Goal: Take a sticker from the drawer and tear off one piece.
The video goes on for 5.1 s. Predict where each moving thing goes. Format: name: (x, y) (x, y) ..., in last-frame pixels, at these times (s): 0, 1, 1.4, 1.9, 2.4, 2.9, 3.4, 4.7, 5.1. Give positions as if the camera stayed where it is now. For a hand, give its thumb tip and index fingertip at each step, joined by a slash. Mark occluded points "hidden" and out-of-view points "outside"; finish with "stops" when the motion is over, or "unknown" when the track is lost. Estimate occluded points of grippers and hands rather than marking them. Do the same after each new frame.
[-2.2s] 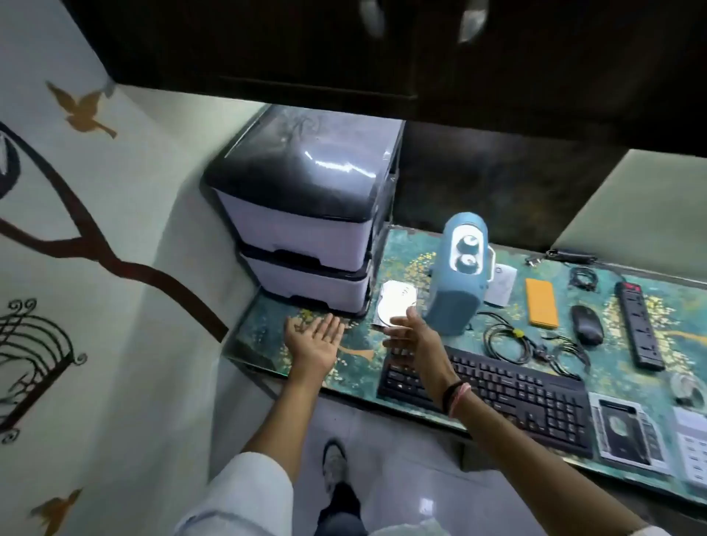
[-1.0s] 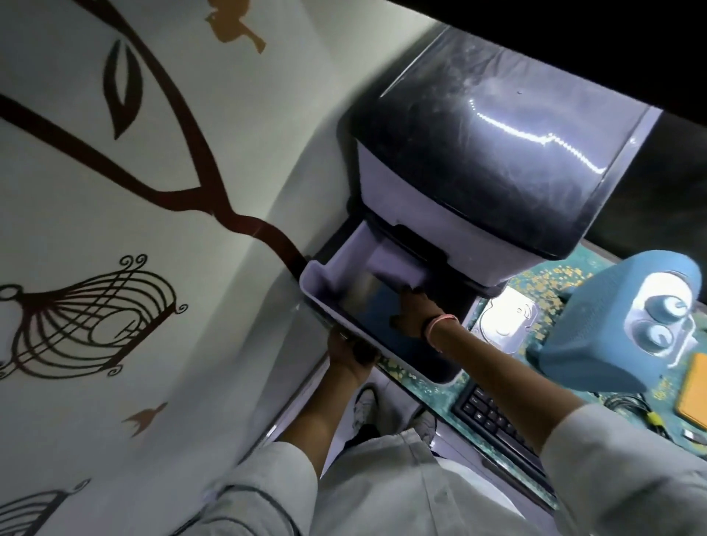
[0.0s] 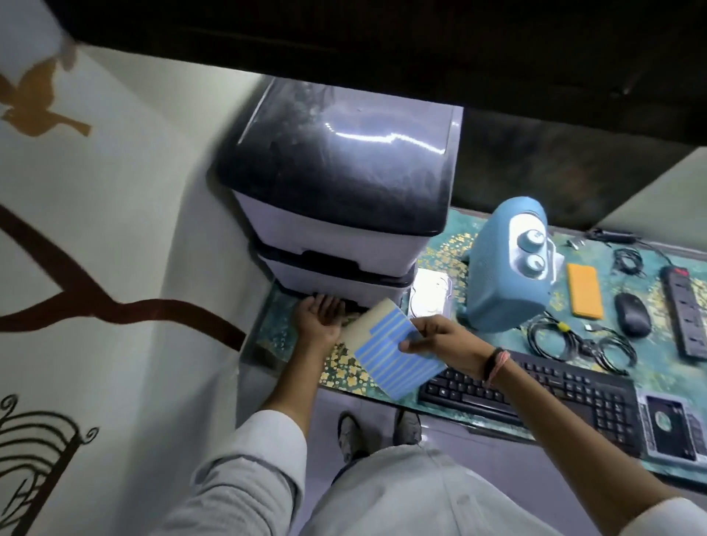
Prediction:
blue sticker sheet: (389, 349) (571, 395) (645, 409) (672, 371) outside outside outside stops
black keyboard: (530, 400) (530, 400) (530, 400) (530, 400) (530, 400) (528, 392) (597, 390) (588, 396) (577, 392)
small blue sticker: hidden hidden hidden hidden hidden hidden outside (604, 382) (595, 382)
left hand: (318, 301)/(325, 299) (506, 389)/(504, 376) (561, 393)/(556, 382) (571, 372)/(572, 362) (557, 386)/(528, 345) (496, 427)/(522, 361) (618, 380)/(599, 411) (530, 385)/(526, 382) (511, 386)/(506, 382)
right hand: (400, 347)/(391, 343) (521, 373)/(522, 371) (570, 379)/(567, 381) (603, 354)/(599, 360) (646, 341)/(647, 345) (651, 377)/(645, 382) outside (608, 389)/(601, 384) (625, 388)/(616, 381)

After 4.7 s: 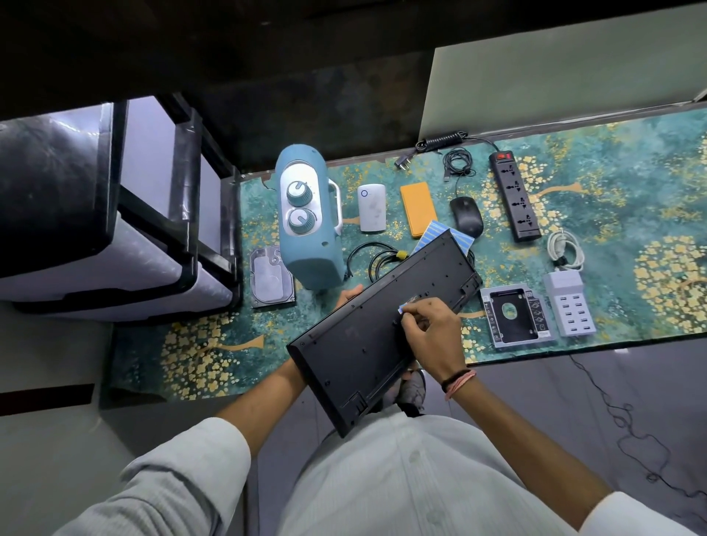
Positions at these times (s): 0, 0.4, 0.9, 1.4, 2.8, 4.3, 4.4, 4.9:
blue sticker sheet: (435, 235) (435, 235) (435, 235) (435, 235) (439, 253) (376, 305) (376, 305) (384, 301)
left hand: (324, 342)/(335, 336) (317, 346)/(326, 340) (377, 363)/(388, 314) (347, 373)/(369, 309) (356, 370)/(365, 312) (378, 306)/(380, 295) (376, 306)/(379, 296) (369, 302)/(368, 292)
right hand: (408, 313)/(401, 311) (431, 304)/(426, 299) (460, 312)/(457, 318) (428, 358)/(427, 358) (460, 273)/(466, 265) (385, 291)/(387, 293) (385, 291)/(386, 294) (399, 283)/(399, 287)

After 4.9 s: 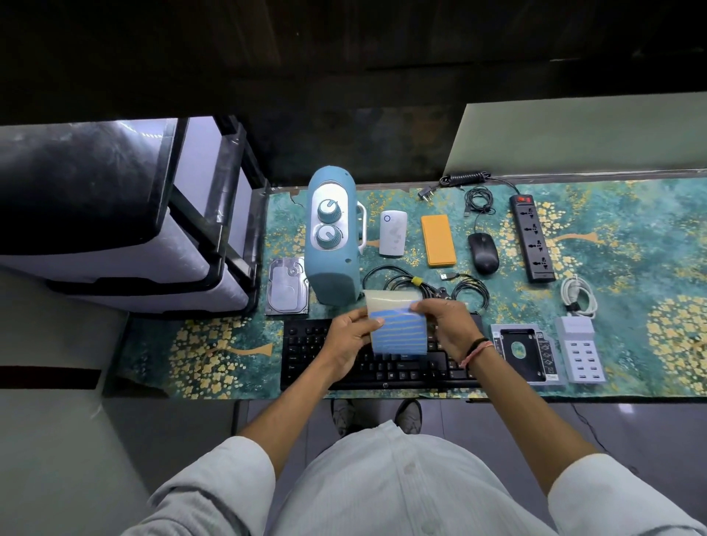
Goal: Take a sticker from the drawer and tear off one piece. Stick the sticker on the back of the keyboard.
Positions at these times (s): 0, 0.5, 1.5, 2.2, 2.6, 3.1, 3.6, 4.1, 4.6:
blue sticker sheet: (397, 324) (412, 315) stops
silver hard drive: (287, 286) (286, 283) (283, 315) (279, 339) (281, 344) (287, 344) (281, 294) (286, 284) (288, 284)
small blue sticker: hidden hidden (321, 328) (298, 343) (285, 351) (290, 349) (281, 295) (288, 288) (287, 290)
left hand: (382, 323)/(381, 313) (305, 305)/(270, 305) (276, 334)/(274, 331) (274, 361)/(276, 355) (273, 365)/(274, 356) (280, 370)/(274, 353) (274, 316)/(270, 307) (281, 312)/(269, 305) (272, 313)/(275, 304)
right hand: (414, 307)/(413, 311) (451, 297)/(458, 302) (325, 327)/(326, 332) (288, 351)/(292, 353) (282, 340)/(308, 348) (296, 374)/(298, 362) (352, 353)/(356, 352) (365, 353)/(366, 355) (368, 347)/(369, 349)

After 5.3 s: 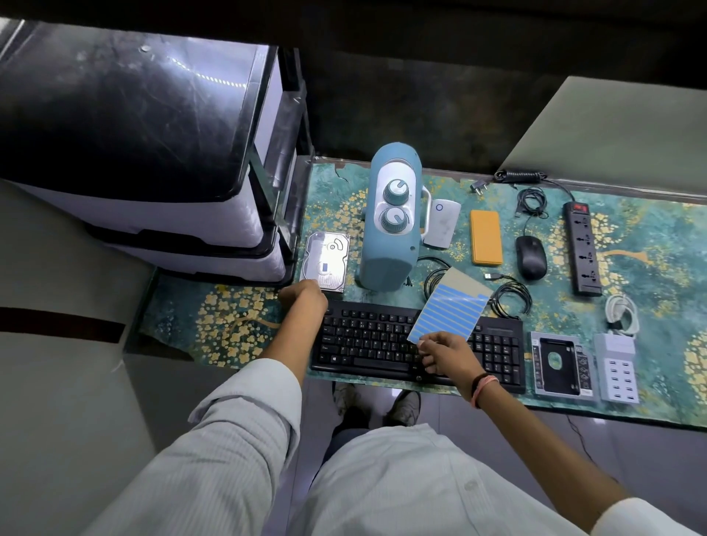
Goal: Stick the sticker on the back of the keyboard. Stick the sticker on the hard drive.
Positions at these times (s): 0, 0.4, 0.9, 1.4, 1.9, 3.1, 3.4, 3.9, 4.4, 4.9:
blue sticker sheet: (450, 309) (450, 309) (450, 309) (429, 323) (434, 327) (440, 320) (502, 288) (538, 281) stops
blue fan heater with two knobs: (392, 218) (392, 218) (392, 218) (392, 218) (392, 218) (392, 218) (392, 218) (393, 215) (381, 218) (372, 263)
right hand: (421, 344)/(419, 346) (425, 343)/(424, 345) (462, 329)/(467, 335) (456, 330)/(458, 324) (461, 319)/(463, 318) (460, 316)/(458, 318) (520, 284)/(524, 287) (525, 290)/(520, 298) (506, 275)/(501, 277) (474, 246)/(467, 247)

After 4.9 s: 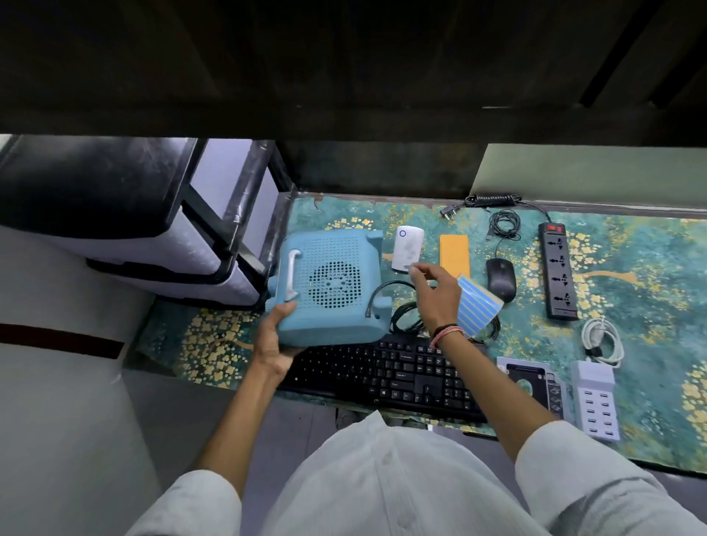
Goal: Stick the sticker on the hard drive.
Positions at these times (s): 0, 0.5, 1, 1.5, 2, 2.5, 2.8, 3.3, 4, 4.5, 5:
blue sticker sheet: (475, 306) (475, 306) (475, 306) (475, 306) (475, 306) (475, 306) (475, 306) (475, 306) (449, 300) (441, 299) (413, 342)
blue fan heater with two knobs: (328, 287) (336, 296) (336, 292) (333, 290) (326, 267) (326, 246) (320, 240) (334, 242) (336, 240) (334, 248) (334, 248)
small blue sticker: (410, 267) (393, 266) (390, 273) hidden hidden hidden hidden hidden hidden hidden hidden
left hand: (298, 306)/(298, 301) (295, 320)/(303, 312) (293, 316)/(302, 308) (291, 307)/(295, 301) (297, 271)/(295, 273) (320, 246)/(297, 245) (332, 251)/(299, 245) (355, 268)/(301, 245) (357, 269)/(303, 244) (416, 315)/(387, 283) (411, 331)/(409, 326)
right hand: (414, 269)/(410, 270) (397, 269)/(394, 267) (394, 278)/(392, 275) (399, 265)/(383, 278) (408, 276)/(403, 284) (370, 328)/(381, 324) (375, 331)/(391, 334) (376, 335)/(392, 334) (451, 302)/(474, 295) (458, 312)/(460, 305) (418, 325)/(417, 318)

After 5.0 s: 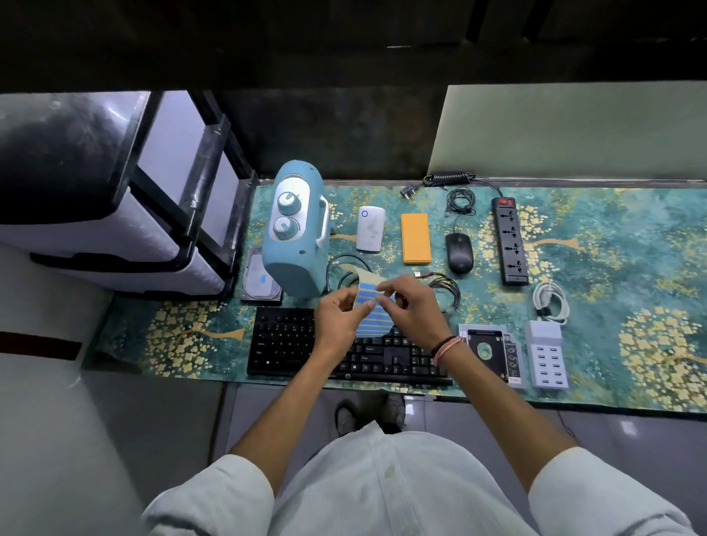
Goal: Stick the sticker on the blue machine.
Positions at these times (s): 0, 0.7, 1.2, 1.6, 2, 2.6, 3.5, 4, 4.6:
blue sticker sheet: (373, 306) (347, 344) (375, 332) (391, 304) stops
silver and black drive caddy: (493, 354) (493, 354) (493, 354) (493, 354) (493, 354) (491, 353) (475, 348) (477, 347) (485, 345)
small blue sticker: hidden hidden hidden (472, 331) (511, 343) hidden hidden (495, 340) (512, 341)
left hand: (375, 302)/(372, 297) (356, 331)/(360, 324) (375, 327)/(375, 315) (386, 293)/(378, 286) (383, 305)/(382, 298) (495, 363)/(481, 374) (456, 360)/(452, 364) (458, 362)/(461, 365) (460, 363)/(471, 362)
right hand: (381, 295)/(379, 289) (359, 322)/(360, 321) (399, 309)/(397, 314) (470, 328)/(471, 340) (513, 345)/(515, 355) (521, 334)/(514, 351) (497, 341)/(494, 340) (498, 337)/(507, 346) (519, 344)/(519, 351)

